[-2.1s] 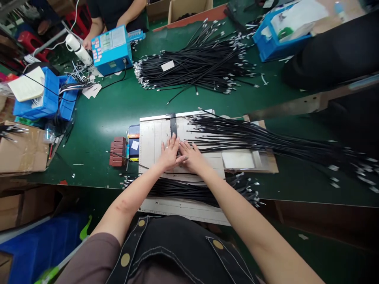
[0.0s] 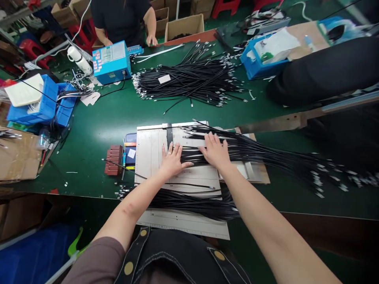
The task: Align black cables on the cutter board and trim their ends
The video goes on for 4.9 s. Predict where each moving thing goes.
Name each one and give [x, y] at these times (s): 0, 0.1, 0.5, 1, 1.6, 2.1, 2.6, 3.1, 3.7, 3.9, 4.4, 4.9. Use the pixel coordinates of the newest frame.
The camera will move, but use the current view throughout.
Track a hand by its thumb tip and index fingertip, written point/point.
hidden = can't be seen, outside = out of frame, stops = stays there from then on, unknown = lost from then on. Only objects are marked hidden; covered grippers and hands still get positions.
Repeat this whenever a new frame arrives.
bundle of black cables: [258, 154] [257, 153] [256, 152] [253, 150] [252, 151] [250, 151] [252, 151] [249, 150] [249, 148] stops
left hand: [192, 162]/[183, 147] [196, 165]/[183, 149] [193, 161]/[182, 144] [194, 162]/[187, 146] [193, 162]/[183, 147] [186, 155]/[182, 141] [183, 147]/[181, 139] [186, 153]/[179, 140] [181, 152]/[176, 139] [189, 150]/[182, 138] [194, 154]/[183, 141] [190, 150]/[181, 138]
right hand: [198, 147]/[203, 137] [199, 151]/[204, 140] [194, 153]/[196, 142] [191, 158]/[195, 147] [190, 154]/[191, 145] [187, 157]/[188, 147] [180, 157]/[179, 148] [181, 149]/[181, 141] [176, 153]/[174, 142] [186, 142]/[189, 132] [189, 147]/[190, 138] [195, 137]/[195, 129]

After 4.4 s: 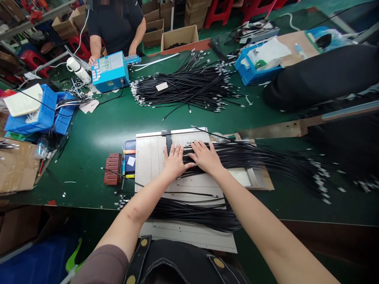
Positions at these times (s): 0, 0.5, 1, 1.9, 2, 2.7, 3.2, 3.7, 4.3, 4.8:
left hand: [194, 161]/[183, 147] [190, 158]/[180, 144] [192, 157]/[180, 143] [180, 153]/[166, 134] [179, 154]/[166, 134] [177, 156]/[163, 138] [174, 157]/[163, 137] [179, 159]/[166, 138] [181, 160]/[174, 136] [183, 161]/[176, 136]
right hand: [189, 153]/[190, 145] [194, 143]/[195, 135] [206, 147]/[209, 139] [206, 157]/[209, 146] stops

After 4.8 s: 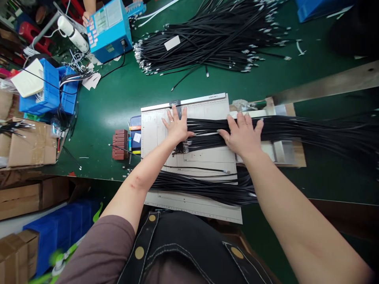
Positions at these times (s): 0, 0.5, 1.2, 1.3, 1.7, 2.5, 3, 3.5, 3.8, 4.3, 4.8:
bundle of black cables: [275, 129] [277, 128] [275, 129] [276, 129] [275, 129] [265, 132] stops
left hand: [192, 135]/[186, 107] [187, 139]/[174, 114] [189, 142]/[177, 115] [190, 144]/[179, 115] [184, 143]/[169, 120] [190, 147]/[179, 119] [185, 141]/[182, 114] [184, 149]/[173, 125] [188, 148]/[172, 126] [189, 149]/[174, 127] [186, 148]/[173, 129]

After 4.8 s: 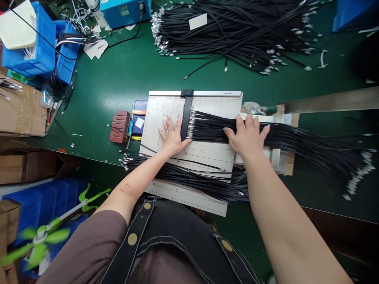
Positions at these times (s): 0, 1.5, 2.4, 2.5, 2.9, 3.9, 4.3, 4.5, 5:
bundle of black cables: [274, 136] [280, 134] [277, 129] [275, 132] [287, 128] [323, 216] outside outside outside
cutter blade with long metal handle: [370, 98] [370, 98] outside outside outside outside stops
single black cable: [173, 159] [173, 159] [173, 159] [173, 159] [173, 159] [173, 159] [173, 159] [173, 159] [181, 162]
left hand: [188, 141]/[179, 120] [214, 133]/[206, 110] [214, 131]/[205, 109] [214, 131]/[205, 109] [251, 139]/[253, 105] outside [320, 185]/[293, 158] [206, 140]/[202, 136] [225, 161]/[210, 155]

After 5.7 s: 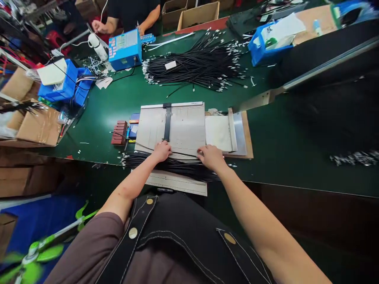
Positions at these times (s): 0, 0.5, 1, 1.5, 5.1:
bundle of black cables: [181, 167] [178, 167] [180, 163] [180, 160] [179, 167]
left hand: [170, 152]/[170, 152] [176, 173]/[179, 155] [173, 169]/[175, 155] [177, 168]/[179, 149] [211, 157]/[206, 138]
right hand: [198, 155]/[198, 153] [224, 177]/[223, 162] [212, 172]/[207, 158] [207, 166]/[206, 149] [242, 136]/[243, 127]

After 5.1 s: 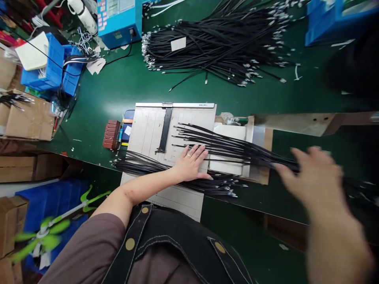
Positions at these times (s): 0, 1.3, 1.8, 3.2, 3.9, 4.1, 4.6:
thin bunch of black cables: [255, 154] [247, 148] [252, 144] stops
left hand: [210, 177]/[208, 151] [181, 145]/[179, 129] [189, 136]/[189, 121] [174, 123]/[171, 109] [173, 134]/[161, 111] [172, 135]/[160, 112] [171, 144]/[163, 121]
right hand: [255, 159]/[260, 145] [180, 134]/[189, 122] [192, 124]/[200, 115] [208, 139]/[218, 128] [202, 140]/[212, 128] stops

